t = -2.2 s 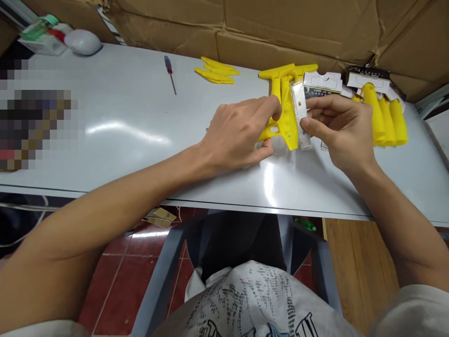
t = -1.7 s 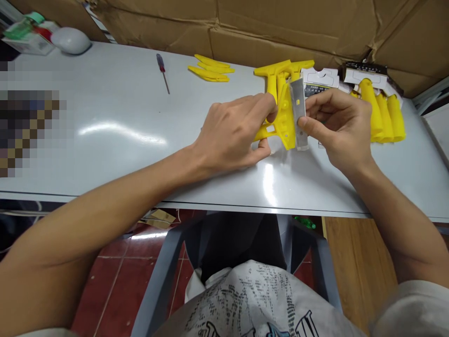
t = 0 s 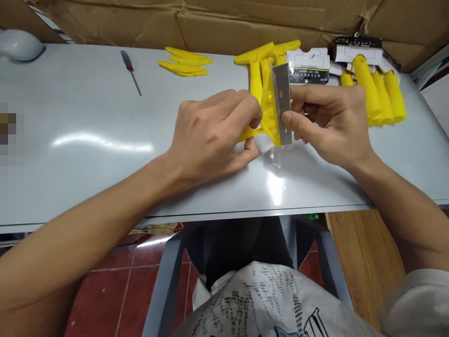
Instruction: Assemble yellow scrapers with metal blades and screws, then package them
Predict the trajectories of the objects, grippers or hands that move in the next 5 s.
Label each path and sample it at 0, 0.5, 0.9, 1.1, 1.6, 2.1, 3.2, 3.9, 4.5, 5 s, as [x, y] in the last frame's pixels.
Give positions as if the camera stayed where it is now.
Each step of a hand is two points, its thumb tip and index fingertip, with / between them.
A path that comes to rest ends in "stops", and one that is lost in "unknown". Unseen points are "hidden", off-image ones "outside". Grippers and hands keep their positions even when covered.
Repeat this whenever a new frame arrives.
yellow scraper handle: [253, 133] [252, 130] [253, 134] [253, 134] [254, 133] [253, 136] [248, 135] [232, 152] stops
metal scraper blade: [283, 105] [282, 106] [282, 109] [283, 108] [284, 109] [281, 119] [283, 116] [277, 133] stops
yellow blade cover plate: [181, 69] [181, 69] [181, 69] [181, 69] [181, 69] [181, 69] [181, 69] [185, 72] [258, 128] [268, 137]
left hand: [242, 135]/[253, 125] [241, 130]/[255, 122] [243, 133]/[254, 129] [244, 133]/[253, 129] [245, 132]/[253, 127] [243, 137]/[250, 133] [252, 134]/[254, 125] [185, 76]/[187, 76] [255, 109]/[256, 100] [270, 121]/[275, 107]
right hand: [270, 120]/[287, 129] [269, 124]/[270, 100] [261, 125]/[266, 93] [262, 120]/[273, 70] [268, 117]/[275, 92] [265, 128]/[276, 120] [265, 126]/[277, 120] [264, 139]/[275, 129] [261, 139]/[273, 133] [262, 142]/[274, 135]

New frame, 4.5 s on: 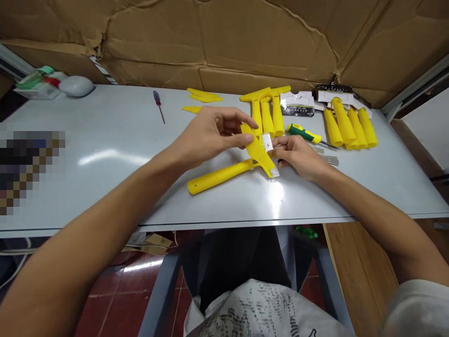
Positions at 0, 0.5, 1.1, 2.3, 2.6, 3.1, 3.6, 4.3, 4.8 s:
yellow scraper handle: [232, 172] [232, 171] [232, 171] [247, 153] [248, 153] [241, 138] [176, 104] [178, 110] [177, 108]
metal scraper blade: [271, 154] [272, 155] [271, 152] [270, 140] [270, 139] [266, 126] [192, 57] [197, 61] [193, 58]
yellow blade cover plate: [257, 150] [266, 156] [264, 157] [262, 141] [262, 141] [257, 128] [186, 64] [188, 68] [185, 65]
left hand: [254, 136]/[255, 129] [267, 144]/[271, 133] [260, 149]/[267, 134] [273, 153]/[259, 154] [273, 149]/[260, 154] [278, 135]/[251, 142] [217, 77]/[195, 85] [220, 74]/[198, 90] [216, 75]/[197, 86]
right hand: [260, 159]/[269, 153] [260, 161]/[270, 155] [256, 162]/[266, 155] [260, 144]/[269, 145] [260, 144]/[270, 145] [271, 126]/[276, 135] [230, 148]/[221, 148] [224, 143]/[223, 146] [215, 133]/[221, 137]

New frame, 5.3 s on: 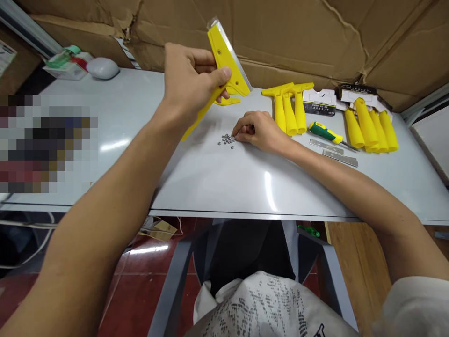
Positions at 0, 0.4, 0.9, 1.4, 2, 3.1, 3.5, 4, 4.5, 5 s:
yellow scraper handle: [210, 101] [211, 101] [216, 105] [217, 107] [236, 125] [272, 152] [276, 157] stops
metal scraper blade: [234, 56] [236, 56] [239, 64] [241, 68] [270, 96] [297, 150] [305, 156] [307, 160] [307, 158] [306, 155]
yellow blade cover plate: [227, 61] [229, 61] [233, 69] [235, 73] [261, 98] [290, 151] [296, 155] [299, 159] [299, 157] [298, 154]
left hand: [253, 73]/[231, 80] [245, 74]/[232, 83] [249, 80]/[237, 87] [241, 85]/[241, 87] [269, 113]/[263, 114] [288, 160]/[284, 150] [297, 167]/[284, 142] [305, 170]/[286, 148] [302, 169]/[285, 147] [294, 165]/[285, 145]
right hand: [238, 138]/[232, 138] [252, 147]/[254, 151] [258, 141]/[261, 150] [236, 149]/[219, 146] [306, 144]/[289, 145] [295, 146]/[298, 145] [290, 145]/[300, 149] [293, 153]/[298, 156] [294, 155]/[297, 158] [304, 145]/[301, 155]

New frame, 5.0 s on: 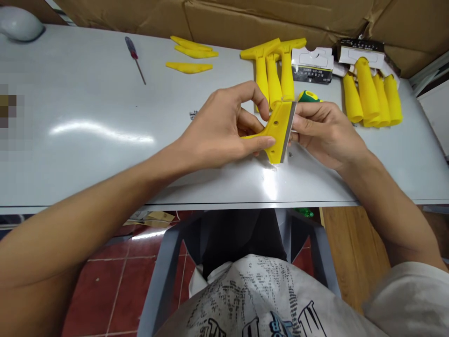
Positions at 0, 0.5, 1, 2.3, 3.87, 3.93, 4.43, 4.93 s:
yellow scraper handle: [253, 137] [250, 121] [227, 141] [257, 139] [207, 100] [211, 101] [203, 109] [207, 109]
metal scraper blade: [288, 132] [283, 112] [276, 110] [283, 132] [281, 118] [282, 119] [279, 123] [279, 125]
yellow blade cover plate: [278, 132] [271, 113] [265, 111] [273, 132] [276, 122] [277, 122] [274, 127] [273, 128]
green and yellow screwdriver: [311, 98] [311, 98] [311, 98] hidden hidden hidden hidden [337, 49]
small metal screw: hidden [290, 134] [287, 135] [275, 126] hidden hidden hidden hidden
left hand: [275, 146]/[263, 121] [298, 133]/[257, 105] [284, 132]/[261, 106] [277, 143]/[267, 128] [268, 121]/[263, 128] [268, 124]/[263, 129] [258, 130]/[255, 133] [261, 130]/[257, 136]
right hand: [280, 118]/[283, 133] [298, 101]/[290, 114] [294, 131]/[289, 134] [266, 124]/[274, 128] unknown

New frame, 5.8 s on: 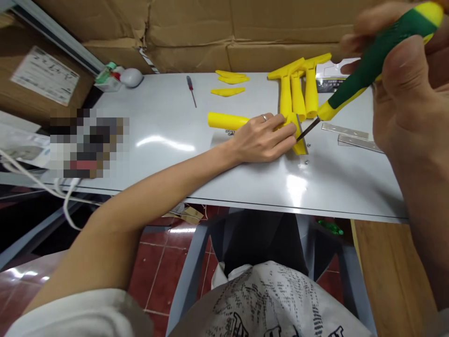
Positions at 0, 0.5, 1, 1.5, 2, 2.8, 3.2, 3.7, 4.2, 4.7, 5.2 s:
yellow scraper handle: [242, 123] [240, 122] [238, 122] [240, 124] [227, 157] [243, 150] [242, 146] [253, 150] [273, 147] [262, 151] [262, 151]
metal scraper blade: [302, 134] [301, 133] [300, 133] [300, 136] [289, 162] [304, 145] [299, 139] [294, 148] [307, 150] stops
yellow blade cover plate: [297, 137] [296, 135] [294, 135] [294, 136] [283, 163] [296, 146] [290, 141] [286, 148] [301, 152] stops
green and yellow screwdriver: [360, 72] [362, 76] [355, 69] [377, 42] [316, 127] [324, 124] [320, 118] [319, 124] [396, 62] [370, 70] [364, 79]
small metal screw: hidden hidden hidden hidden hidden [291, 137] [285, 131] [282, 138] hidden hidden hidden
small metal screw: hidden hidden hidden hidden [281, 172] [295, 161] [289, 158] [285, 162] hidden hidden hidden
left hand: [286, 139]/[283, 142] [287, 136]/[281, 141] [285, 135]/[278, 140] [286, 138]/[277, 144] [272, 166]/[272, 171] [278, 155]/[289, 157] [266, 156]/[289, 157] [270, 155]/[279, 157] [283, 149]/[289, 148] [244, 116]/[239, 110] [244, 134]/[235, 128]

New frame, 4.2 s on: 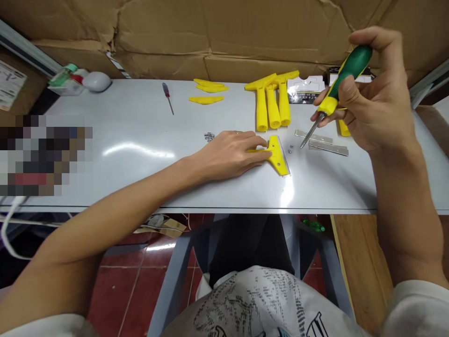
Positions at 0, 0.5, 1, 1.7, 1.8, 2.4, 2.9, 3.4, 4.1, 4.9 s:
yellow scraper handle: [253, 154] [243, 158] [243, 158] [243, 158] [243, 158] [255, 154] [255, 152] [251, 149] [249, 148] [247, 174]
metal scraper blade: [283, 155] [282, 153] [282, 153] [282, 153] [282, 153] [281, 151] [281, 151] [282, 154] [281, 152] [271, 150]
yellow blade cover plate: [278, 157] [276, 155] [276, 155] [276, 155] [276, 155] [275, 154] [276, 154] [277, 155] [275, 154] [269, 154]
green and yellow screwdriver: [340, 86] [324, 91] [321, 97] [319, 98] [317, 99] [306, 106] [302, 110] [295, 115] [291, 116] [304, 111]
left hand: [262, 155]/[267, 154] [223, 126]/[218, 120] [225, 142]/[216, 136] [241, 123]/[223, 122] [241, 114]/[224, 117] [251, 153]/[266, 155] [252, 151]/[269, 152] [255, 149]/[259, 144] [251, 147]/[249, 145] [255, 172]/[260, 161]
right hand: [327, 87]/[349, 38] [303, 110]/[336, 53] [302, 109]/[325, 59] [301, 109]/[326, 56] [301, 108]/[323, 55] [299, 130]/[310, 58] [288, 134]/[304, 67] [291, 143]/[301, 75] [283, 147]/[291, 74] [273, 139]/[309, 67]

